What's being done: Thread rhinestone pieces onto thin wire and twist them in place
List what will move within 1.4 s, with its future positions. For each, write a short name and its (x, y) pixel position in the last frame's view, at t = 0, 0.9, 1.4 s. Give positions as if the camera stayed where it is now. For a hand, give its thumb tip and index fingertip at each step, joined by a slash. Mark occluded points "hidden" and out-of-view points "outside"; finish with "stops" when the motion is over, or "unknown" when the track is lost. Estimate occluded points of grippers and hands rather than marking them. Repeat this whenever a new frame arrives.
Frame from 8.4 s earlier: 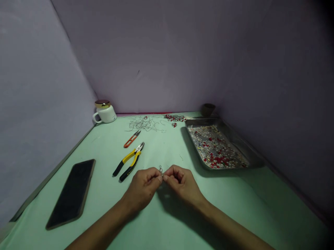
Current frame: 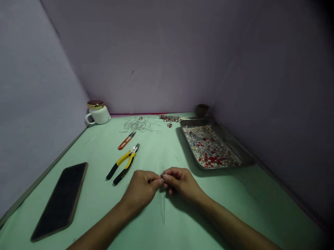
left hand: (162, 180)/(166, 190) (162, 178)/(160, 181) (162, 179)/(159, 183)

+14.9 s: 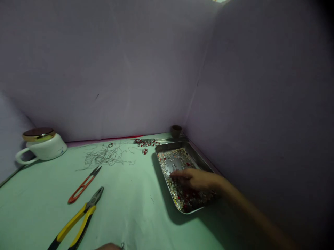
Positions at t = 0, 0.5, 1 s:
right hand: (183, 182)/(170, 174) (171, 175)/(159, 164) (154, 177)/(146, 179)

